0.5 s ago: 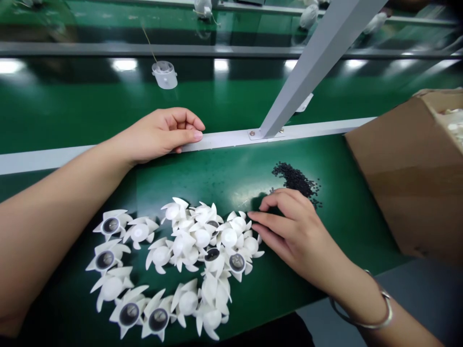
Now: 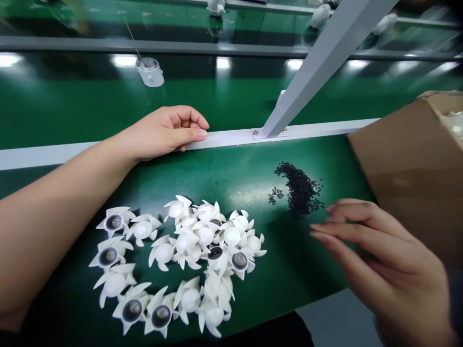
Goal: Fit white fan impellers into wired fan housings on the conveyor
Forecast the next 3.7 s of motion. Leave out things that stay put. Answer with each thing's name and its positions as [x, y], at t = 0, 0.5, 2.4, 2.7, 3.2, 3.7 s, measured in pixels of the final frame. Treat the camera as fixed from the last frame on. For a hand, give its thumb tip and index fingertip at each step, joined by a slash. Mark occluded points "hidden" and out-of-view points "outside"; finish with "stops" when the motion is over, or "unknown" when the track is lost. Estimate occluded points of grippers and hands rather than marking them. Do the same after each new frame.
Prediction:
white fan impeller: [178, 208] [178, 208] [178, 208] [176, 191] [215, 165] [213, 168]
left hand: [208, 138]/[207, 131] [208, 139]/[207, 132] [172, 234]/[191, 206] [175, 206]/[170, 197] [209, 175]/[217, 169] [204, 177]/[212, 159]
right hand: [322, 235]/[314, 229] [359, 298]/[349, 277] [280, 282]/[280, 286] [305, 331]/[298, 334] [279, 213]/[273, 208] [256, 184]/[256, 187]

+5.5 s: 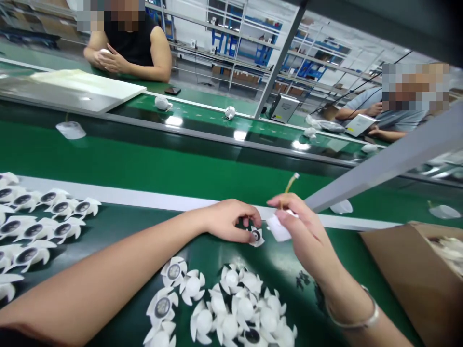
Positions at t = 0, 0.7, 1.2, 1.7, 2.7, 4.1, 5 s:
white fan impeller: [231, 279] [231, 279] [232, 276] [235, 264] [260, 246] [261, 246] [262, 241]
white wired fan housing: [279, 227] [264, 233] [154, 179] stops
white wired fan housing: [341, 206] [341, 206] [341, 206] [341, 206] [341, 206] [341, 206] [289, 236]
left hand: [254, 239]/[259, 228] [262, 229]/[255, 217] [235, 281]/[249, 262] [233, 262]/[243, 262] [252, 239]/[247, 246] [252, 250]/[261, 238] [264, 234]/[263, 224]
right hand: [275, 210]/[267, 204] [260, 244]/[257, 236] [301, 236]/[295, 229] [308, 274]/[308, 289] [292, 255]/[292, 261] [277, 221]/[271, 213] [289, 239]/[295, 229]

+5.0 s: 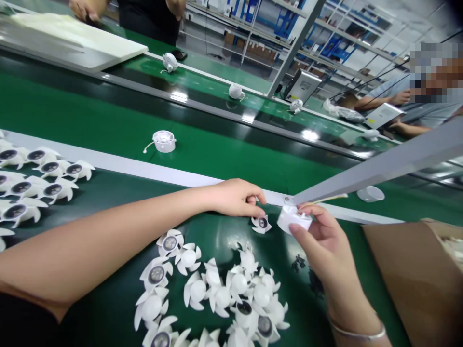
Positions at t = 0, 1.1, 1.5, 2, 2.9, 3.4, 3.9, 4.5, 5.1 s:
white fan impeller: [247, 258] [247, 258] [250, 256] [261, 234] [263, 235] stops
white wired fan housing: [294, 220] [279, 199] [291, 171] stops
white wired fan housing: [370, 194] [370, 194] [370, 194] [370, 194] [370, 194] [370, 194] [370, 194] [370, 194] [287, 219]
left hand: [266, 216]/[265, 207] [252, 238]/[259, 231] [248, 256]/[266, 264] [270, 239]/[266, 222] [262, 243]/[267, 227] [261, 240]/[262, 231] [260, 237]/[261, 231] [260, 241]/[261, 230] [265, 222]/[262, 222]
right hand: [292, 223]/[300, 213] [286, 222]/[286, 203] [310, 251]/[309, 263] [309, 252]/[307, 264] [303, 246]/[302, 253] [271, 235]/[268, 240] [272, 239]/[268, 243] [293, 200]/[291, 194] [285, 224]/[293, 210]

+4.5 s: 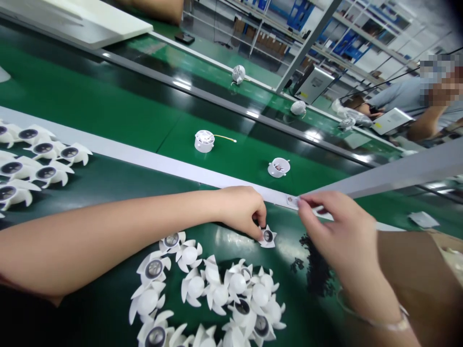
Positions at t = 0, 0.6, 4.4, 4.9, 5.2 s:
white wired fan housing: [279, 168] [297, 221] [252, 145] stops
left hand: [262, 241]/[263, 229] [268, 222]/[265, 222] [284, 189]/[267, 184] [282, 208]/[272, 195] [255, 328]/[274, 281]
right hand: [299, 201]/[298, 195] [291, 225]/[300, 212] [278, 239]/[268, 227] [309, 246]/[298, 242] [310, 250]/[301, 255]

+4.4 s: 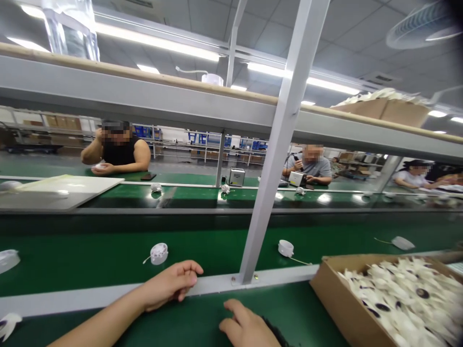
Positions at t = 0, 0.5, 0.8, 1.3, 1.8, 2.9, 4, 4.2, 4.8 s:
white fan impeller: hidden hidden outside outside [212, 343] [205, 335] stops
left hand: [201, 275]/[201, 275] [202, 295]/[204, 284] outside outside outside [203, 343]/[212, 338] [201, 344]/[214, 313] stops
right hand: [228, 340]/[218, 328] [245, 331]/[241, 332] [252, 336]/outside outside outside outside [210, 333]/[209, 336] [211, 332]/[210, 335] [211, 342]/[206, 340]

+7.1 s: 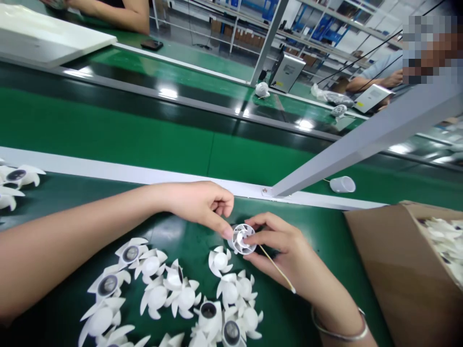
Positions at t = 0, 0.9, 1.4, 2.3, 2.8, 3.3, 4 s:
white fan impeller: [220, 260] [227, 249] [231, 239] [230, 235] [236, 224] [235, 235] [234, 235]
white wired fan housing: [244, 239] [234, 160] stops
left hand: [231, 239]/[225, 219] [215, 246]/[231, 252] [219, 238]/[234, 239] [225, 252]/[227, 232] [239, 212]/[214, 221] [228, 250]/[239, 233] [228, 249]/[241, 231]
right hand: [245, 247]/[237, 240] [285, 250]/[282, 262] [289, 253]/[283, 262] [279, 234]/[280, 242] [255, 240]/[254, 245] [245, 237]/[243, 241] [238, 244]/[235, 244]

